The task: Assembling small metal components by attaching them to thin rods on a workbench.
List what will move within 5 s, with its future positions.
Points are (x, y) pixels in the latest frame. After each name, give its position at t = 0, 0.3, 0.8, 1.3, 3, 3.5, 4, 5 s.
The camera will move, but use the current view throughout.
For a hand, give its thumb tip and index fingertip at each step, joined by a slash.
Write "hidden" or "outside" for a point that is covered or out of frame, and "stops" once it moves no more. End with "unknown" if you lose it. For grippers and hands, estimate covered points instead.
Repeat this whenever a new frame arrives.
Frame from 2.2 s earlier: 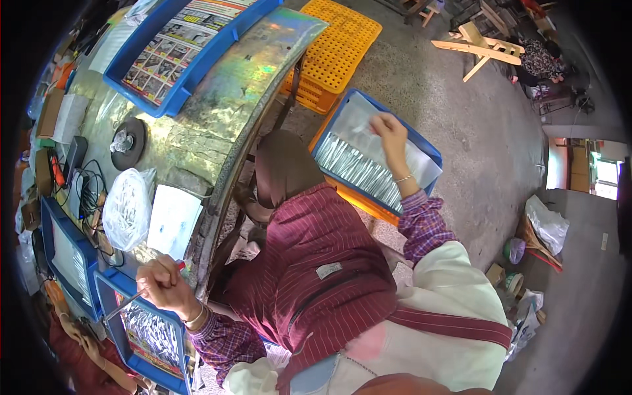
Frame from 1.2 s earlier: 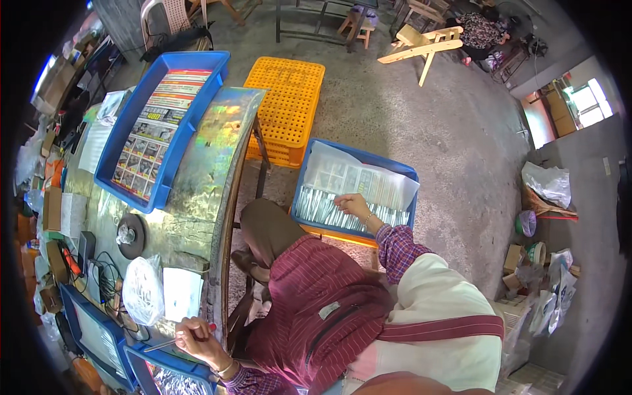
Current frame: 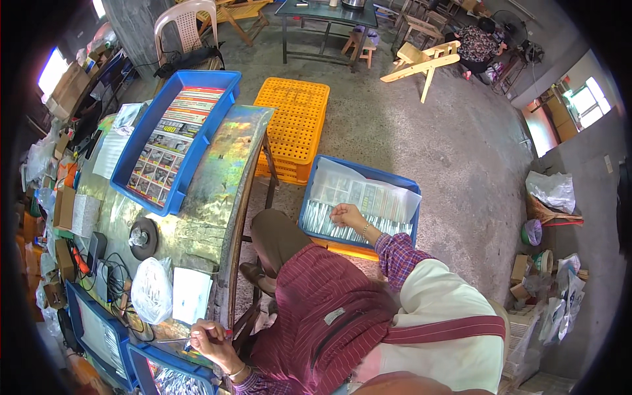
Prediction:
thin metal tool with red handle: (192, 339) (196, 334) (157, 318) (156, 297) (161, 348) (167, 354) (171, 352) (169, 340)
left hand: (193, 330)/(210, 331) (196, 325)/(214, 327) (164, 319)/(166, 315) (166, 307)/(146, 294) (172, 360)/(163, 353) (176, 363)/(172, 360) (184, 368)/(176, 360) (194, 346)/(189, 340)
right hand: (332, 219)/(332, 215) (335, 215)/(337, 211) (310, 205)/(307, 198) (179, 271)/(167, 274) (321, 331)/(286, 337) unknown

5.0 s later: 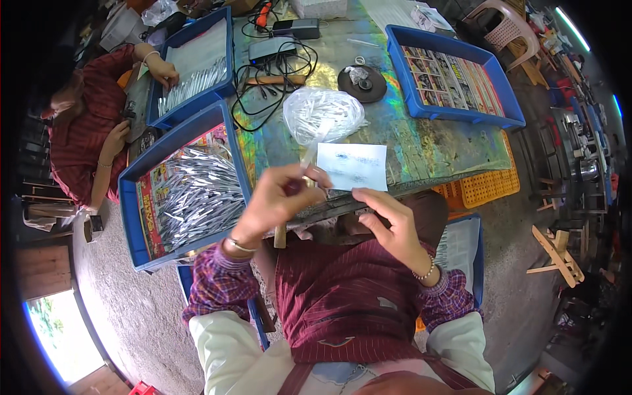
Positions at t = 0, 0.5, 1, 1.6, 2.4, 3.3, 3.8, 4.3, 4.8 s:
thin metal tool with red handle: (308, 158) (305, 132) (304, 116) (294, 95) (352, 195) (354, 186) (362, 198) (354, 182) (359, 201)
slim metal tweezers: (318, 185) (353, 205) (361, 215) (369, 215) (375, 217) (379, 216) (378, 218) (392, 217) (390, 226)
small white strip: hidden hidden hidden hidden (366, 218) (372, 214) (368, 216) (360, 202) (371, 221)
left hand: (322, 194)/(326, 185) (313, 138)/(321, 127) (307, 119)/(309, 114) (297, 106)/(293, 105) (354, 202)/(355, 200) (362, 208)/(365, 200) (371, 225)/(372, 221) (366, 207)/(364, 202) (362, 221)/(364, 221)
right hand: (366, 215)/(362, 196) (360, 227)/(352, 224) (363, 233)/(355, 231) (371, 229)/(362, 227) (377, 228)/(366, 225) (379, 229)/(369, 225) (376, 231)/(367, 223) (393, 224)/(382, 217) (400, 227)/(391, 219)

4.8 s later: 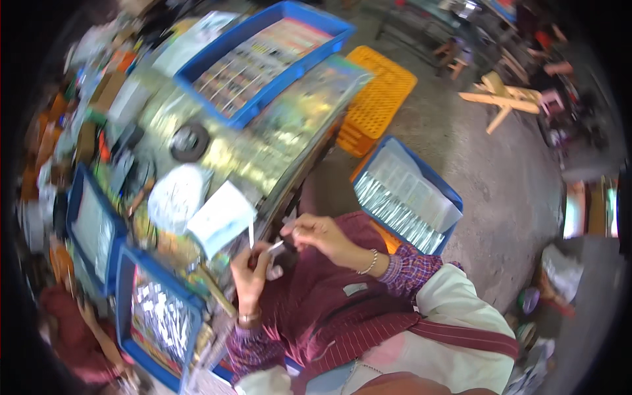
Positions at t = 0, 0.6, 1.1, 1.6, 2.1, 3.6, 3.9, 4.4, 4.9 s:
thin metal tool with red handle: (252, 240) (280, 241) (295, 240) (296, 241) (246, 230) (160, 244) (162, 298) (201, 236) (179, 280)
slim metal tweezers: (289, 237) (296, 247) (305, 226) (305, 225) (301, 247) (239, 224) (238, 225) (235, 226) (247, 215)
small white strip: (275, 246) (295, 226) (306, 222) (306, 220) hidden hidden hidden hidden hidden
left hand: (267, 252)/(269, 250) (278, 246)/(277, 239) (288, 249)/(288, 238) (292, 250)/(292, 240) (271, 245)/(270, 238) (173, 235)/(192, 242) (164, 270)/(193, 274) (204, 219)/(218, 231) (192, 244)/(211, 248)
right hand: (296, 233)/(286, 231) (302, 232)/(293, 222) (305, 230)/(297, 220) (305, 228)/(296, 220) (299, 241)/(291, 239) (249, 220)/(245, 216) (235, 226)/(234, 222) (240, 228)/(237, 225) (256, 213)/(252, 207)

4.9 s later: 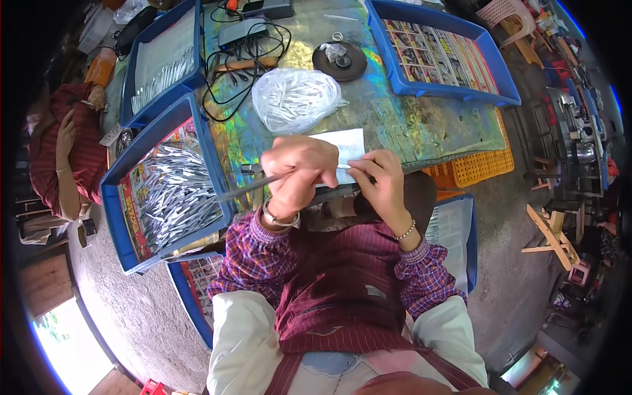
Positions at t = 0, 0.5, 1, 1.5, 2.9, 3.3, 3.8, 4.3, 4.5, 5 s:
thin metal tool with red handle: (262, 183) (295, 201) (277, 180) (261, 162) (186, 154) (198, 149) (196, 164) (184, 182) (186, 188) (317, 202)
left hand: (318, 161)/(327, 179) (368, 165)/(362, 179) (306, 143)/(299, 169) (283, 148)/(276, 178) (193, 169)/(189, 156) (194, 165)/(193, 159) (194, 183)/(195, 173) (187, 187)/(187, 179) (190, 191)/(191, 184) (304, 212)/(307, 203)
right hand: (355, 171)/(357, 164) (359, 171)/(362, 166) (371, 161)/(378, 157) (451, 284)/(452, 286) (390, 229)/(386, 233) (364, 247)/(352, 247) (362, 248)/(349, 246) (355, 246)/(345, 243) (353, 248)/(343, 244) (346, 234)/(340, 212)

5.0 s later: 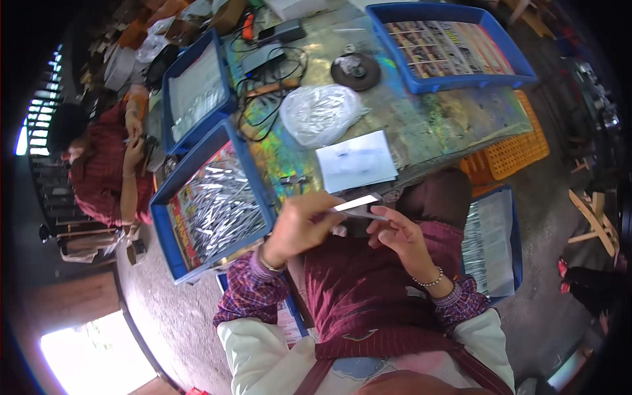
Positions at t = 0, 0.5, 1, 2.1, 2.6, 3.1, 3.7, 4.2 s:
thin metal tool with red handle: (351, 204) (320, 114) (308, 119) (347, 168) (379, 189) (397, 208) (410, 224) (400, 212)
slim metal tweezers: (363, 214) (401, 220) (394, 238) (403, 226) (413, 226) (418, 215) (418, 216) (410, 231)
small white strip: hidden hidden hidden (387, 205) (402, 219) (412, 217) (423, 213) hidden
left hand: (340, 215)/(341, 206) (309, 132)/(314, 120) (310, 126)/(308, 118) (374, 193)/(367, 188) (391, 224)/(390, 219) (386, 219)/(392, 206) (393, 226)/(404, 217) (396, 225)/(398, 215)
right hand: (381, 234)/(374, 213) (414, 222)/(404, 215) (407, 226)/(398, 224) (406, 221)/(394, 216) (417, 219)/(406, 214) (420, 214)/(413, 204) (415, 220)/(412, 209) (416, 219)/(407, 211)

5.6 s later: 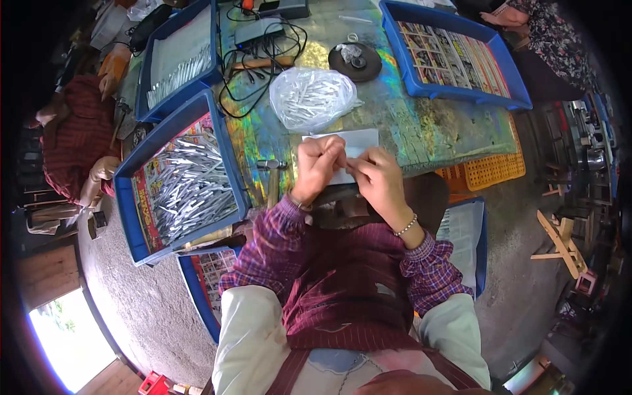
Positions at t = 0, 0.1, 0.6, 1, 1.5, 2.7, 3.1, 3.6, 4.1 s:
thin metal tool with red handle: (318, 150) (317, 146) (315, 144) (360, 160) (324, 164) (324, 183) (324, 190) (306, 208) (300, 225)
slim metal tweezers: (352, 164) (357, 165) (361, 171) (371, 168) (385, 164) hidden hidden hidden hidden
left hand: (339, 143)/(340, 161) (334, 142)/(335, 163) (345, 143)/(344, 161) (380, 154)/(377, 164) (357, 159)/(354, 181) (345, 185)/(334, 203) (351, 196)/(348, 216) (336, 211)/(334, 232) (326, 224)/(319, 245)
right hand: (355, 172)/(353, 166) (370, 169)/(370, 163) (375, 169)/(377, 164) (373, 169)/(375, 165) (396, 164)/(400, 163) (449, 299)/(450, 299) (453, 300)/(456, 295) (547, 354)/(531, 351) outside

